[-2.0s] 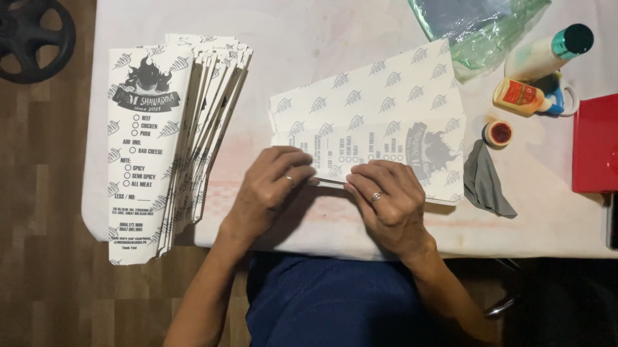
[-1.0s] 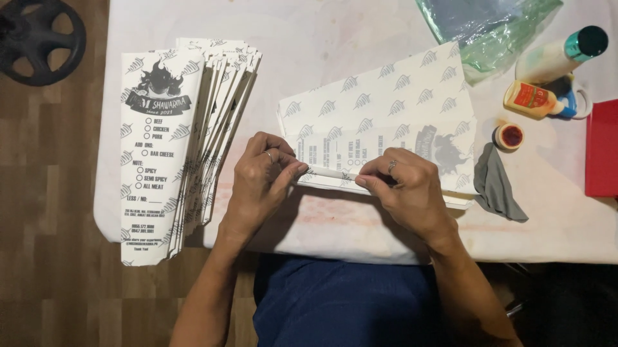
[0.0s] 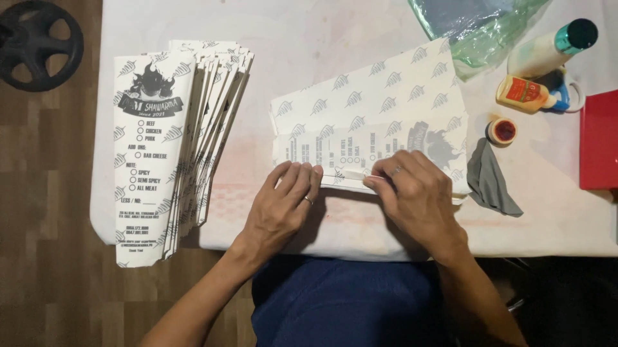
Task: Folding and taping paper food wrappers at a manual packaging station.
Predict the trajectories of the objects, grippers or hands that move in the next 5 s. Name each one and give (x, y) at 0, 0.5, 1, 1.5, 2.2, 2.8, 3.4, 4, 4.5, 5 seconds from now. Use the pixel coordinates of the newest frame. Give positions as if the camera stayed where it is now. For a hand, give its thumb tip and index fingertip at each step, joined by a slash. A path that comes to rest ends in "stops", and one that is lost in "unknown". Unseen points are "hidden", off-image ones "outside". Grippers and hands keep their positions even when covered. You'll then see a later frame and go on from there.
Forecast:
small round cap with red inside: (502, 131) (502, 131) (502, 131) (502, 131) (505, 128) (443, 187) (460, 183) (345, 175) (320, 171) (258, 164)
left hand: (314, 184)/(323, 171) (335, 210)/(342, 175) (330, 217)/(346, 177) (336, 218)/(349, 174) (336, 215)/(351, 176) (329, 206)/(347, 175) (336, 212)/(348, 174) (344, 215)/(319, 159) (341, 189)/(323, 166) (270, 170)/(260, 163)
right hand: (367, 177)/(375, 173) (381, 176)/(385, 173) (395, 178)/(409, 179) (404, 178)/(418, 176) (486, 130)/(503, 131) (432, 200)/(440, 188) (445, 189)/(455, 180) (330, 192)/(336, 161) (362, 193)/(367, 181) (370, 190)/(370, 183)

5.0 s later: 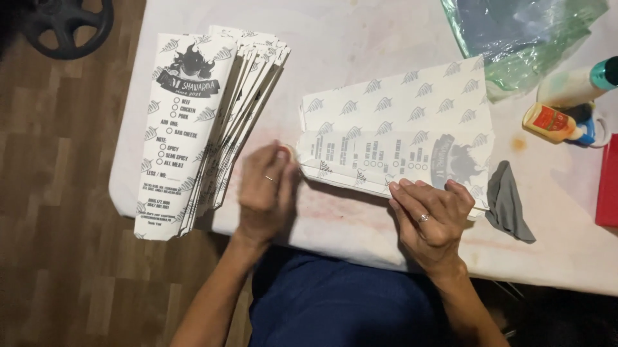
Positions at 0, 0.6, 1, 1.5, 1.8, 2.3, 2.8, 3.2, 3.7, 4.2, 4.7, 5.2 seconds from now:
printed shawarma paper wrapper: (398, 134) (398, 133) (397, 130) (400, 114) (394, 118) (383, 126) (392, 141) (398, 144) (401, 144) (401, 146) (399, 147) (396, 144)
small round cap with red inside: (284, 154) (274, 152) (268, 151) stops
left hand: (296, 162)/(288, 153) (279, 156)/(274, 148) (363, 200)/(367, 190) (375, 198)/(369, 170) (383, 200)/(371, 161) (380, 194)/(367, 160) (381, 194)/(368, 162) (341, 153)/(344, 149) (340, 150)/(343, 150) (349, 153)/(351, 151) (344, 159)/(379, 156) (391, 212)/(397, 162)
right hand: (389, 195)/(391, 187) (391, 195)/(391, 187) (390, 180)/(393, 183) (390, 166)/(394, 169) (406, 84)/(410, 84) (406, 75)/(408, 72) (376, 162)/(379, 164) (380, 161)/(383, 164) (444, 182)/(444, 184) (443, 183)/(445, 183) (443, 183)/(447, 180) (404, 170)/(413, 156)

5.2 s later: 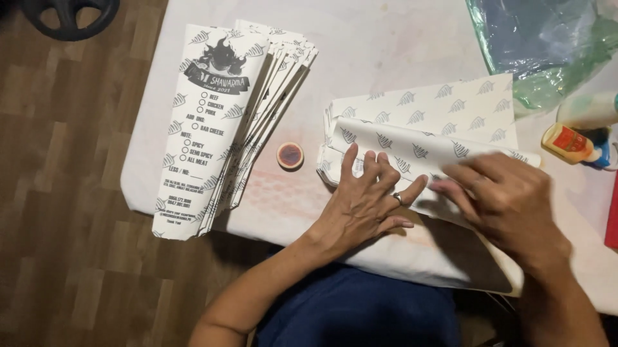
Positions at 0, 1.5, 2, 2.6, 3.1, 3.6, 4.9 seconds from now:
printed shawarma paper wrapper: (425, 157) (423, 158) (429, 156) (425, 160) (426, 162) (428, 156) (217, 115)
small round cap with red inside: (290, 155) (515, 150) hidden hidden hidden (554, 180) (567, 180)
left hand: (412, 224)/(425, 175) (386, 194)/(423, 177) (402, 208)/(399, 193) (409, 212)/(424, 176) (415, 211)/(420, 178) (391, 167)/(378, 178) (236, 148)/(175, 113)
right hand: (433, 185)/(444, 171) (511, 167)/(515, 148) (331, 132)/(326, 134) (441, 146)/(440, 133) (426, 146)/(419, 132) (545, 187)/(550, 176) (459, 212)/(460, 206)

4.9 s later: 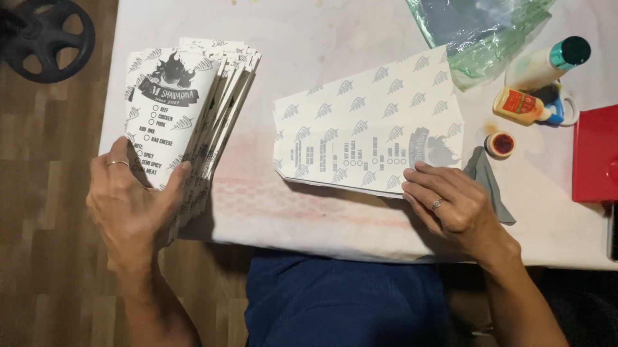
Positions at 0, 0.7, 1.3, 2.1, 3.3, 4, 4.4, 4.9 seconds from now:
printed shawarma paper wrapper: (157, 135) (156, 148) stops
left hand: (185, 163)/(119, 140) (339, 184)/(340, 174) (340, 181)/(339, 173) (337, 183)/(339, 173) (342, 183)/(340, 170) (344, 179)/(341, 171) (343, 182)/(339, 177) (347, 178)/(337, 177)
right hand: (407, 191)/(406, 186) (407, 189)/(406, 189) (407, 188)/(405, 188) (403, 190)/(403, 189) (402, 186)/(403, 187) (399, 187)/(404, 187) (403, 181)/(405, 185) (399, 181)/(403, 185)

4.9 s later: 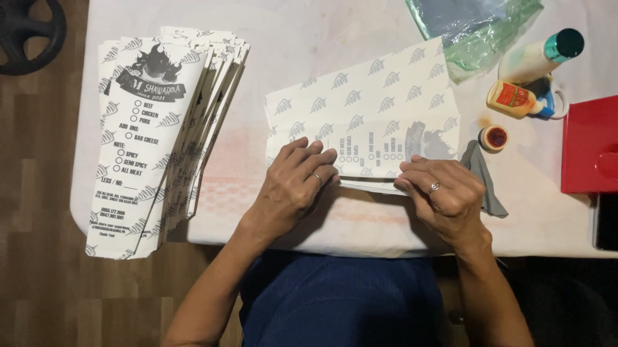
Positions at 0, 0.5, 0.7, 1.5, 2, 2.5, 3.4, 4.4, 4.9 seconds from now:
small round cap with red inside: (493, 138) (493, 138) (493, 138) (493, 138) (493, 138) (493, 138) (493, 138) (498, 138) (382, 177)
left hand: (345, 173)/(335, 171) (340, 171)/(336, 167) (302, 174)/(304, 169) (292, 157)/(276, 165) (294, 158)/(277, 165) (291, 153)/(272, 148) (349, 217)/(352, 169) stops
right hand: (398, 174)/(402, 179) (349, 173)/(350, 175) (347, 178)/(349, 179) (351, 167)/(352, 165) (355, 167)/(356, 164) (354, 166)/(359, 162) (384, 170)/(387, 164) (489, 148)/(508, 145) (371, 196)/(374, 176)

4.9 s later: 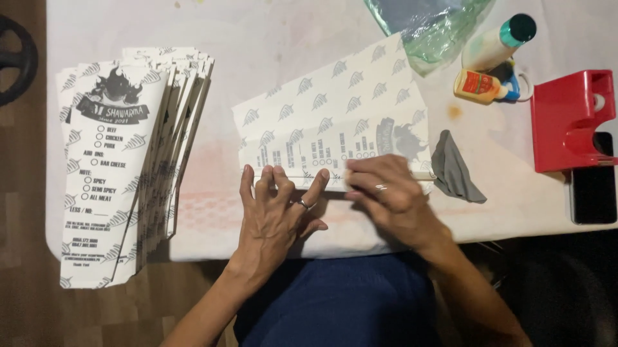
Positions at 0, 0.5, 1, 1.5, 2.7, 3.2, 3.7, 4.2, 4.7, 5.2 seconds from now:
printed shawarma paper wrapper: (338, 125) (335, 127) (334, 126) (330, 129) (334, 123) (331, 122) (326, 109) (331, 115) (328, 134) (333, 134)
small round cap with red inside: (353, 177) (339, 176) (333, 176) (297, 176) (252, 156) (210, 168) stops
left hand: (327, 223)/(324, 175) (327, 224)/(325, 174) (331, 220)/(308, 160) (329, 221)/(303, 163) (269, 167)/(262, 154) (277, 197)/(266, 180) (331, 197)/(319, 168) (340, 195)/(321, 160) (334, 190)/(317, 160) (280, 155)/(285, 150)
right hand: (346, 197)/(346, 178) (330, 191)/(334, 179) (324, 188)/(325, 171) (287, 185)/(294, 144) (336, 185)/(336, 178) (335, 175)/(339, 176) (330, 163)/(336, 162) (334, 54)/(339, 56) (331, 164)/(330, 163) (339, 160)/(339, 161)

